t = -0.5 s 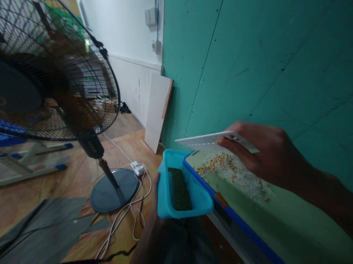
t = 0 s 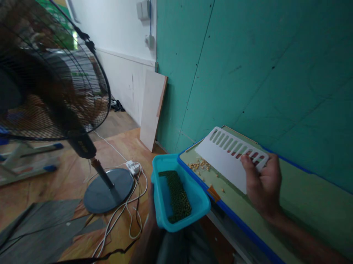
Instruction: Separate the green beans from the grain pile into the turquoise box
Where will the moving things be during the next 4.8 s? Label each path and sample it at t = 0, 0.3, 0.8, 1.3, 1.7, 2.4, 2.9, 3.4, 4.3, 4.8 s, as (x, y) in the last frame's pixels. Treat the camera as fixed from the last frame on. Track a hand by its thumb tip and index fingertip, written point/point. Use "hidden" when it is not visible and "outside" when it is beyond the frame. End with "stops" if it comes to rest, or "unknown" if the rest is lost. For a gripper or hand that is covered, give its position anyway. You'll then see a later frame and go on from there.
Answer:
turquoise plastic box: (178, 192) (179, 197) (183, 200) (184, 200) (184, 200) (184, 199) (184, 200) (183, 199) (178, 198) (177, 198)
white slotted plastic scraper: (230, 156) (244, 165) (232, 168) (230, 170) (227, 171) (225, 170) (223, 174) (227, 167) (210, 161) (208, 162)
left hand: (155, 181)/(157, 184) (155, 189)/(162, 183) (160, 194)/(171, 188) (161, 194)/(171, 188) (160, 194)/(170, 189) (161, 193)/(170, 185) (160, 192)/(170, 186) (160, 192)/(168, 187) (153, 192)/(165, 187) (151, 194)/(162, 192)
right hand: (243, 153)/(251, 158) (257, 163)/(262, 168) (244, 166)/(256, 172) (239, 167)/(251, 171) (236, 167)/(249, 172) (236, 169)/(248, 172) (233, 170)/(246, 173) (238, 163)/(248, 166) (218, 155)/(229, 156) (216, 157)/(226, 158)

